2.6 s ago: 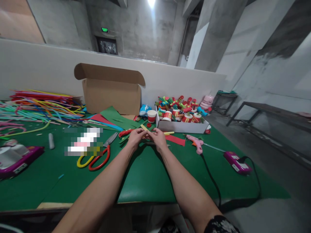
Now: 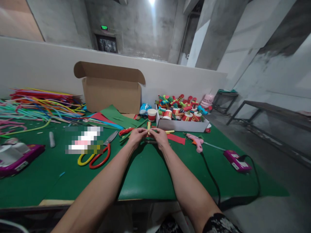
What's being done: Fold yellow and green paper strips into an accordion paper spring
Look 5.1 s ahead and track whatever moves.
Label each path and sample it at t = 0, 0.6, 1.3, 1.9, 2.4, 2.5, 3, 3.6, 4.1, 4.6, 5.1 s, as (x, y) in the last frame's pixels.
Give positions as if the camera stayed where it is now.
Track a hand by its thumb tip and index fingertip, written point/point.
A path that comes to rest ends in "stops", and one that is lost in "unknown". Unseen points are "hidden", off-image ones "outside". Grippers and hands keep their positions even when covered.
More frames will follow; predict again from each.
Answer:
left hand: (151, 130)/(149, 132) (152, 131)/(150, 133) (154, 133)/(151, 134) (152, 134)/(150, 135) (150, 129)/(148, 131) (149, 128)/(147, 130) (151, 129)/(147, 128) (149, 127)/(147, 130) (144, 125)/(142, 128) (149, 128)/(148, 127) (148, 127)/(146, 125)
right hand: (149, 129)/(150, 129) (151, 127)/(152, 128) (153, 126)/(153, 127) (164, 120)/(162, 128) (161, 121)/(157, 127) (157, 122)/(153, 127) (148, 129)/(149, 130) (147, 129)/(149, 132) (147, 128)/(146, 128) (148, 130)/(147, 127) (149, 128)/(149, 127)

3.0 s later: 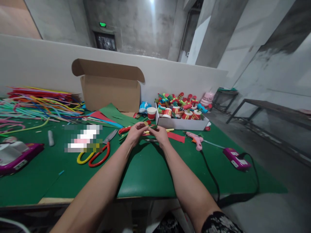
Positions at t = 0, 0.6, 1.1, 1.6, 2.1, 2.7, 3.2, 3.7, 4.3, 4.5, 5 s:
left hand: (150, 127)/(147, 127) (148, 126)/(146, 128) (143, 123)/(141, 126) (149, 126)/(147, 125) (148, 125)/(145, 124) (146, 124)/(143, 124) (150, 128)/(147, 124) stops
right hand: (147, 128)/(149, 128) (146, 128)/(148, 130) (146, 127)/(145, 127) (148, 128)/(146, 126) (148, 126)/(149, 125) (149, 127)/(150, 125) (150, 124)/(148, 127) (153, 123)/(153, 124) (151, 125)/(151, 124) (150, 125)/(150, 124) (156, 119)/(151, 124)

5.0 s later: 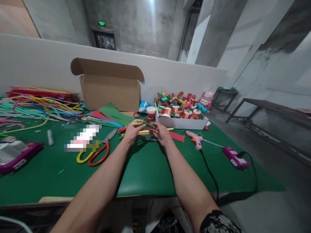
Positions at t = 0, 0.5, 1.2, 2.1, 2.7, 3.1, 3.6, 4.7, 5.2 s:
yellow and green folded paper strips: (146, 122) (148, 121) (146, 124) (146, 127) (146, 128) (146, 127) (146, 128) stops
left hand: (148, 125)/(145, 122) (142, 118)/(143, 119) (146, 123)/(144, 128) (148, 128)/(145, 129) (149, 127)/(146, 128) (148, 125)/(146, 125) (149, 127)/(146, 127) stops
right hand: (156, 119)/(151, 123) (154, 121)/(154, 124) (150, 124)/(151, 123) (148, 126)/(149, 124) (148, 125)/(150, 125) (148, 125)/(151, 125) (147, 126)/(150, 126) stops

